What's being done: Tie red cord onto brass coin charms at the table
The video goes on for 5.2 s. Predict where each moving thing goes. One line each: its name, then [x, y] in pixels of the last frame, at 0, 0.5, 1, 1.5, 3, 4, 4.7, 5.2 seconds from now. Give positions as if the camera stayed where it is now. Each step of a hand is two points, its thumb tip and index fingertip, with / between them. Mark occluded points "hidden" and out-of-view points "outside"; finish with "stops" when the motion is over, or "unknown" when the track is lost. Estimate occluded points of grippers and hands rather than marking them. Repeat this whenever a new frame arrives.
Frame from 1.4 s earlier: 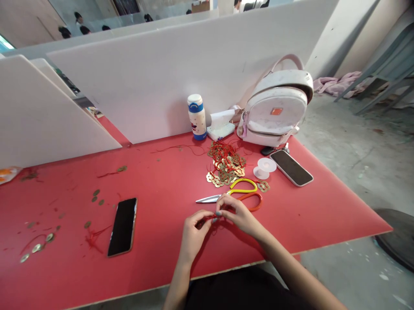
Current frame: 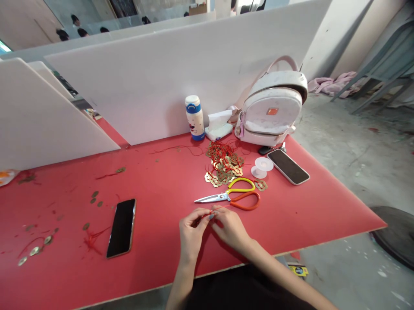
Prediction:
brass coin charm with red cord: [211, 214] [214, 213] [213, 215] [215, 215] [216, 223] [207, 217] [212, 214] [214, 217]
left hand: [210, 214]/[212, 215] [215, 215]/[210, 215] [214, 214]/[210, 219] [212, 213]/[214, 215] [217, 224]/[217, 230] [207, 213]/[206, 214] [208, 216]/[212, 213] [211, 219]/[214, 217]
right hand: [212, 219]/[208, 225] [220, 206]/[216, 215] [228, 201]/[222, 208] [215, 217]/[206, 217] [220, 213]/[219, 223] [211, 224]/[211, 232] [222, 210]/[223, 224] [220, 206]/[219, 218]

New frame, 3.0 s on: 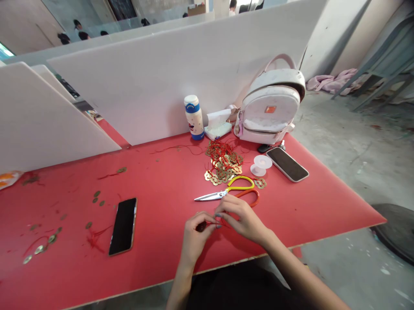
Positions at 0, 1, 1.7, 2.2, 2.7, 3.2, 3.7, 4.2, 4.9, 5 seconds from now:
brass coin charm with red cord: [215, 220] [207, 215] [212, 212] [213, 214] [211, 217] stops
left hand: [216, 221]/[217, 227] [206, 211]/[205, 212] [208, 214]/[211, 211] [210, 217]/[214, 215] [208, 217]/[212, 218] [210, 219]/[214, 216] [207, 215]/[208, 215] stops
right hand: [219, 211]/[218, 220] [210, 222]/[211, 230] [221, 208]/[222, 221] [219, 204]/[218, 216] [214, 213]/[214, 215] [214, 211]/[216, 214] [216, 211]/[217, 212] [212, 221]/[213, 225] [211, 217]/[214, 219] [210, 218]/[214, 222]

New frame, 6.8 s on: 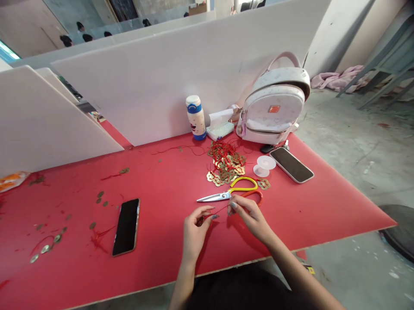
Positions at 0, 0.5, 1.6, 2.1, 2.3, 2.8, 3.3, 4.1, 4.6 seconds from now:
brass coin charm with red cord: [213, 214] [210, 213] [215, 216] [212, 210] [214, 209] [216, 208] [221, 209] [217, 209] [217, 209]
right hand: [232, 202]/[230, 214] [217, 216]/[217, 215] [217, 210]/[221, 219] [213, 221]/[210, 228] [218, 210]/[218, 221] [221, 209]/[222, 221] [226, 204]/[225, 215] [223, 207]/[222, 209] [223, 206]/[221, 206]

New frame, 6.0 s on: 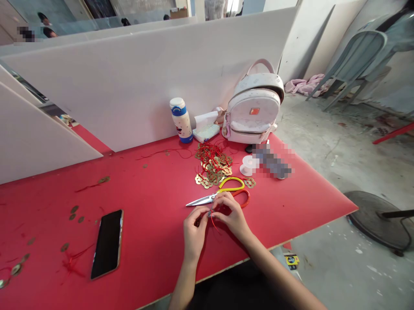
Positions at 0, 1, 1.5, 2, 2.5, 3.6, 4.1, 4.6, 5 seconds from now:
left hand: [208, 211]/[212, 212] [214, 214]/[215, 217] [210, 212]/[213, 213] [202, 211]/[203, 211] [205, 211]/[205, 212] [207, 215]/[204, 220] [208, 211]/[206, 207] [203, 209]/[205, 212] [212, 217]/[213, 221]
right hand: [210, 210]/[214, 210] [212, 217]/[215, 216] [214, 206]/[214, 210] [210, 214]/[212, 219] [206, 221]/[207, 230] [214, 206]/[214, 213] [220, 195]/[218, 200] [210, 214]/[209, 217] [212, 208]/[212, 214]

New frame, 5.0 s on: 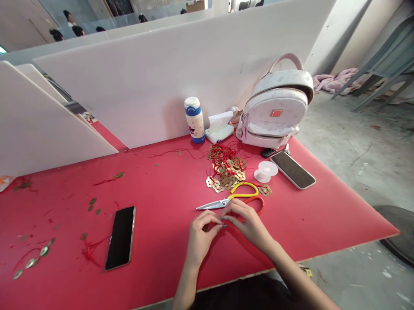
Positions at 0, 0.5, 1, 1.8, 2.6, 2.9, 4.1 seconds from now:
brass coin charm with red cord: [222, 221] [216, 220] [216, 220] [213, 218] [217, 217] stops
left hand: [223, 223]/[224, 228] [215, 217]/[216, 220] [215, 218]/[217, 222] [210, 215]/[212, 214] [214, 221]/[218, 219] [213, 221]/[217, 220] [213, 219]/[213, 219]
right hand: [224, 214]/[223, 220] [218, 218]/[220, 226] [220, 218]/[222, 222] [216, 226]/[217, 235] [223, 210]/[222, 219] [219, 215]/[219, 214] [227, 209]/[224, 210]

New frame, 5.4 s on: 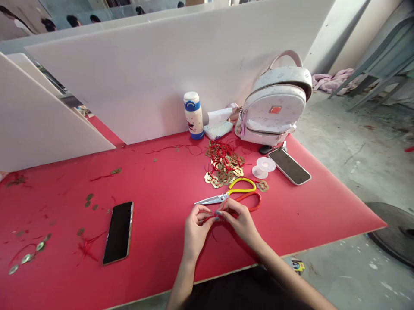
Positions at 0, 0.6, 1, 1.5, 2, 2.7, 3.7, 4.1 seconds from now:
brass coin charm with red cord: [215, 215] [216, 218] [215, 214] [212, 214] [216, 220] [209, 220] [207, 222] [209, 219]
left hand: [216, 215]/[211, 214] [215, 217]/[213, 223] [213, 215]/[215, 215] [210, 212]/[213, 215] [218, 219]/[215, 224] [208, 215]/[208, 219] [205, 218]/[204, 217] [205, 219]/[208, 217]
right hand: [218, 210]/[222, 217] [224, 207]/[229, 215] [219, 211]/[219, 209] [219, 215]/[216, 219] [215, 215]/[216, 220] [210, 221]/[213, 224] [209, 230]/[207, 236] [216, 212]/[213, 218]

